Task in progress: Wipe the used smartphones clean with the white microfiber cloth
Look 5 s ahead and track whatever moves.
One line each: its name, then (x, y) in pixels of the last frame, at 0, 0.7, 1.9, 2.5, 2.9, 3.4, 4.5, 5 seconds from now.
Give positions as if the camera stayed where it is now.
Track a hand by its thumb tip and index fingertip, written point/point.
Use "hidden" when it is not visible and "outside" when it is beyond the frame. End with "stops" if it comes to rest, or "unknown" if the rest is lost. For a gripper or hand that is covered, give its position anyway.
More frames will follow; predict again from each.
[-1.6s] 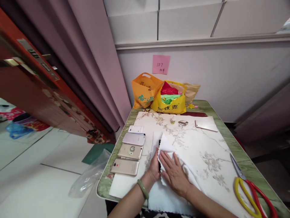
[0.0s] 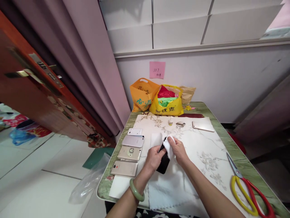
black-screen smartphone: (164, 157) (164, 142) (163, 141) (168, 156) (166, 156) (169, 142) (169, 151) (169, 138)
left hand: (167, 148)/(165, 155) (165, 143)/(164, 145) (162, 140)/(163, 142) (164, 147)/(161, 153) (166, 148)/(162, 155) (166, 139)/(164, 147) (167, 146)/(164, 153) (166, 140)/(165, 145)
right hand: (168, 138)/(167, 142) (169, 145)/(165, 147) (169, 149)/(164, 150) (173, 142)/(175, 145) (172, 140)/(172, 144) (171, 143)/(168, 144) (175, 136)/(173, 141) (171, 145)/(169, 147)

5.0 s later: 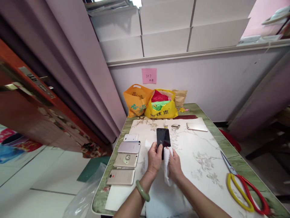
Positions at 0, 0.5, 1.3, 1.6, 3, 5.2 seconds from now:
black-screen smartphone: (164, 142) (162, 145) (166, 162) (167, 158) (159, 146) hidden
white microfiber cloth: (168, 185) (169, 184) (170, 185) (170, 183) (169, 184) (172, 180)
left hand: (161, 144)/(160, 149) (160, 141)/(161, 153) (168, 153)/(162, 162) (169, 156)/(165, 160) (162, 146)/(162, 144) unknown
right hand: (166, 149)/(165, 151) (171, 144)/(169, 147) (169, 146)/(168, 154) (173, 141)/(172, 148) (167, 150)/(168, 148) (165, 167)/(161, 164)

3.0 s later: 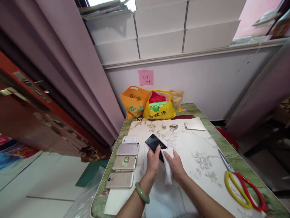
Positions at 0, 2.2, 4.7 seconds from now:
black-screen smartphone: (158, 147) hidden (161, 161)
white microfiber cloth: (169, 185) (171, 181) (174, 182)
right hand: (165, 151)/(166, 148) (164, 168)/(160, 165) (161, 156)/(159, 156)

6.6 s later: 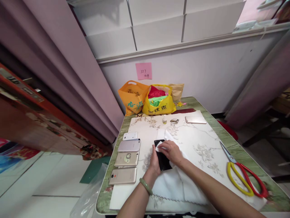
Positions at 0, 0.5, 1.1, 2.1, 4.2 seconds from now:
right hand: (160, 149)/(159, 149) (165, 142)/(163, 142) (167, 145)/(164, 140) (165, 163)/(161, 163) (163, 152)/(160, 153)

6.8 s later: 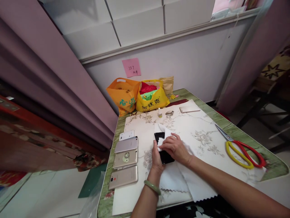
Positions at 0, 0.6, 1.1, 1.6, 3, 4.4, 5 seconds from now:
right hand: (163, 146)/(160, 148) (173, 156)/(168, 156) (161, 144)/(158, 146) (170, 132)/(168, 129) (164, 155)/(163, 156) (162, 159)/(160, 160) (168, 155)/(167, 158)

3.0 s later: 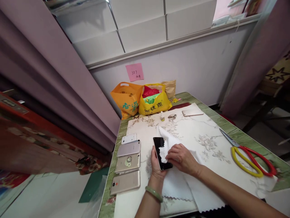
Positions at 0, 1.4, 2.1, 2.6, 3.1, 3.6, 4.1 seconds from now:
right hand: (167, 160)/(166, 160) (166, 164)/(163, 165) (171, 160)/(170, 163) (163, 139)/(162, 140) (166, 163)/(164, 164) (169, 145)/(167, 146) (159, 150)/(160, 150)

